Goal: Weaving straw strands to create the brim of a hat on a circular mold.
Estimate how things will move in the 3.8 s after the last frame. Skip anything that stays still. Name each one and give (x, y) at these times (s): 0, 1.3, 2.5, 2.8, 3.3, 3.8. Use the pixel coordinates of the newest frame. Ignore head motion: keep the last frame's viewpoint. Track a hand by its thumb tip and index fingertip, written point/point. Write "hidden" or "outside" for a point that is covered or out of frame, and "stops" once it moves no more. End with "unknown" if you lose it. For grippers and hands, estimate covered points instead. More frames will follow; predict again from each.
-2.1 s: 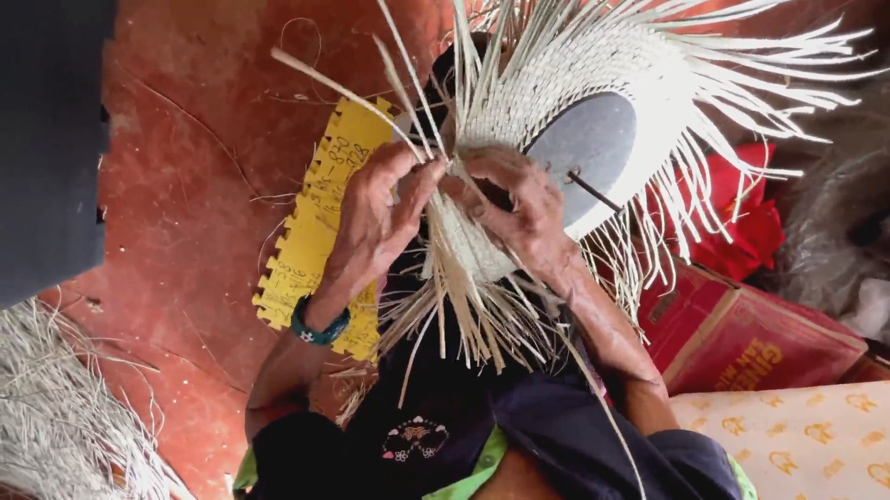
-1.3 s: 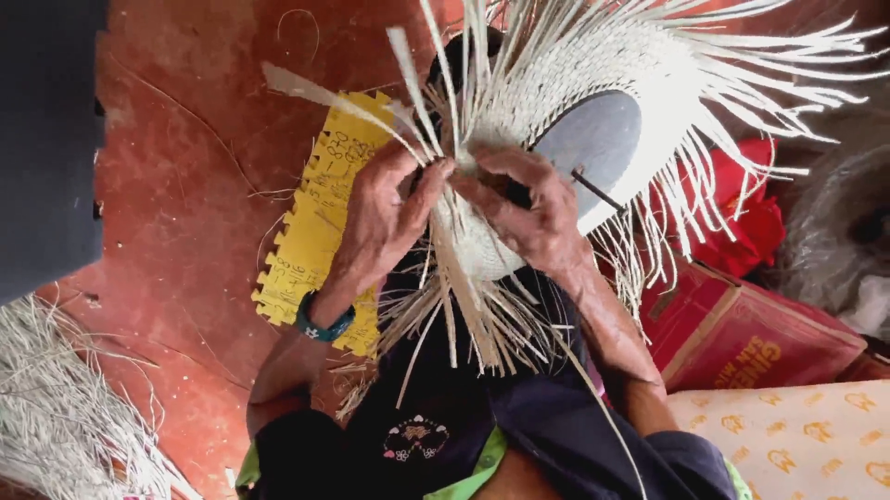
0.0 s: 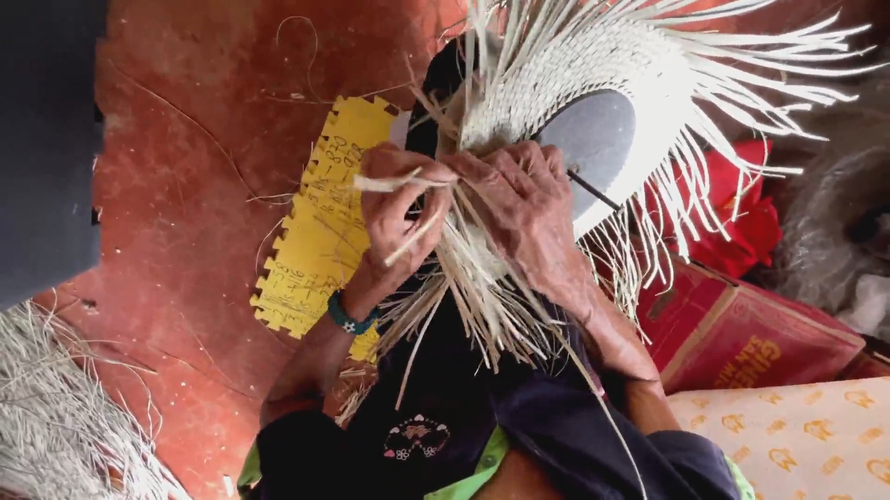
left hand: (452, 176)/(442, 170) (421, 188)/(429, 189) (430, 172)/(432, 162) (425, 170)/(432, 177) (422, 170)/(428, 176) (439, 167)/(441, 168)
right hand: (468, 186)/(450, 150) (453, 170)/(446, 161) (462, 163)/(450, 162) (448, 177)/(435, 171) (447, 167)/(440, 171) (451, 148)/(458, 133)

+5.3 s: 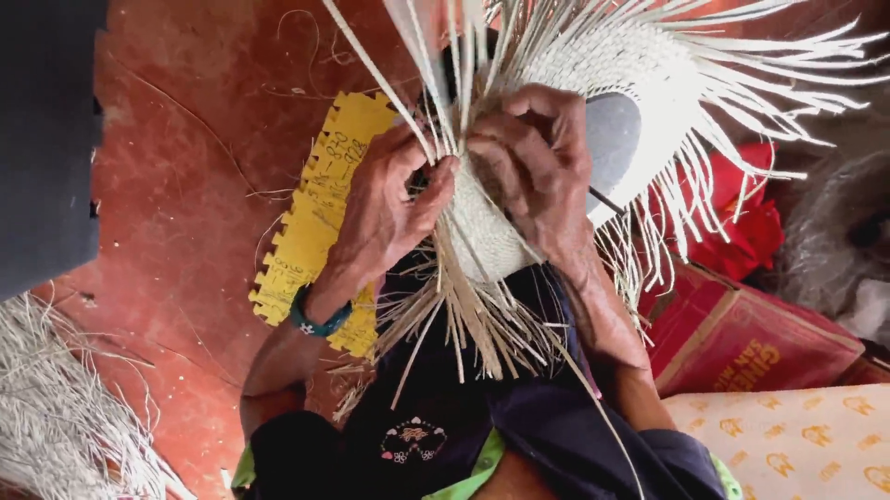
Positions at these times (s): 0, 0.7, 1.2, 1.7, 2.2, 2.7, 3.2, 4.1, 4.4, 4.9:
left hand: (453, 167)/(447, 153) (448, 179)/(448, 176) (454, 165)/(444, 145) (430, 146)/(414, 116) (421, 185)/(421, 182) (432, 183)/(437, 190) (433, 160)/(438, 161) (437, 165)/(438, 173) (437, 163)/(440, 168) (444, 170)/(442, 178)
right hand: (489, 123)/(495, 126) (476, 191)/(463, 183) (473, 172)/(466, 143) (383, 255)/(382, 248) (495, 180)/(483, 167) (456, 161)/(457, 157) (453, 162)/(440, 150) (458, 156)/(444, 150) (453, 174)/(440, 166) (476, 162)/(457, 150)

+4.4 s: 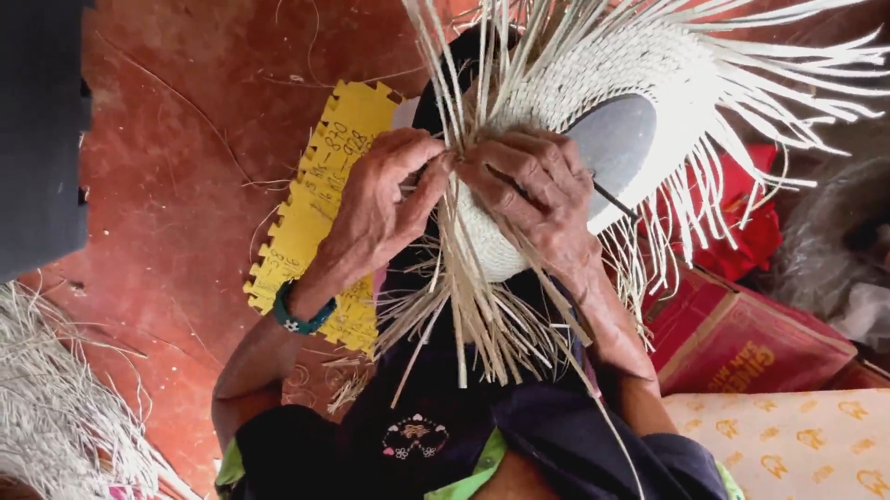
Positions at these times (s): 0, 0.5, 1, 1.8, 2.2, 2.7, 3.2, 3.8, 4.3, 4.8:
partly woven straw hat on a round mold: (587, 147) (590, 148) (593, 147) (591, 145) (596, 144) (596, 140) (591, 145) (589, 147) (586, 152) (635, 177)
left hand: (449, 162)/(451, 167) (456, 170)/(453, 177) (458, 159)/(459, 167) (467, 151)/(451, 167) (426, 136)/(462, 145) (436, 129)/(483, 137) (414, 135)/(462, 121) (452, 131)/(434, 147) (456, 143)/(445, 176) (521, 140)/(468, 115)
right hand: (468, 175)/(455, 167) (494, 165)/(474, 151) (488, 143)/(487, 131) (493, 168)/(512, 154) (497, 125)/(499, 116) (504, 158)/(505, 147) (477, 178)/(483, 158) (479, 207)/(469, 196) (553, 298)/(525, 270) (759, 277)/(737, 228)

